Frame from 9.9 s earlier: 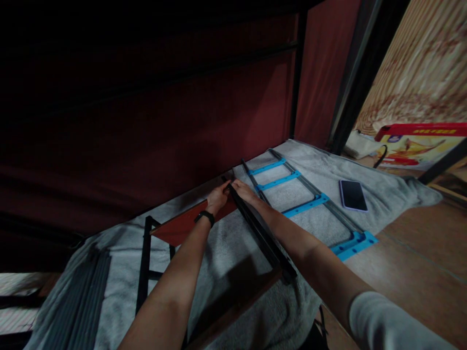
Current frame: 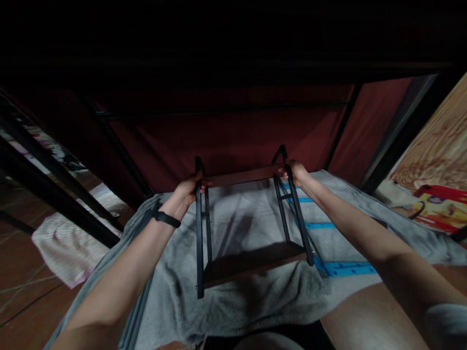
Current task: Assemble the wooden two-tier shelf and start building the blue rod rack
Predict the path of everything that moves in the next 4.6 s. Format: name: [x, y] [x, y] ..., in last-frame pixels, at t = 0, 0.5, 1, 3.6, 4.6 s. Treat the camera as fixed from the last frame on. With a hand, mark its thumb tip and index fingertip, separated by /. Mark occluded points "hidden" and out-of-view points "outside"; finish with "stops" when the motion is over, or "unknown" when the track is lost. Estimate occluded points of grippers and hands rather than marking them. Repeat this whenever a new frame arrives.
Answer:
wooden two-tier shelf with black metal frame: [250, 222] [243, 207] [245, 213] [243, 211] [245, 209]
left hand: [203, 172]/[202, 176] [184, 176]/[187, 185] [168, 222]/[181, 219] unknown
right hand: [286, 160]/[283, 164] [300, 163]/[297, 172] [326, 197]/[318, 201] [319, 192]/[312, 185] [305, 194]/[306, 184]

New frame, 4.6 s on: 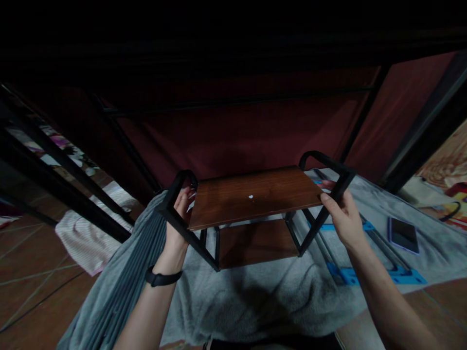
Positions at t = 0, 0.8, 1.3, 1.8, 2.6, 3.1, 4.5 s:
left hand: [188, 194]/[191, 190] [196, 184]/[196, 188] [198, 183]/[199, 183] [199, 182]/[200, 183] [203, 188]/[202, 183] [184, 229]/[190, 225] [195, 226]/[193, 224]
right hand: [323, 197]/[324, 185] [330, 195]/[328, 191] [332, 197]/[331, 192] [333, 198]/[332, 192] [336, 195]/[333, 192] [330, 194]/[328, 191] [337, 195]/[339, 190]

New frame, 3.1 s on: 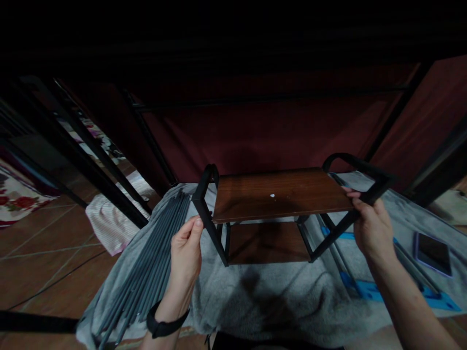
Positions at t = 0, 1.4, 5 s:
left hand: [201, 221]/[206, 218] [212, 219]/[210, 216] [207, 216]/[196, 210]
right hand: [353, 199]/[350, 195] [362, 200]/[364, 195] [320, 157]/[320, 167]

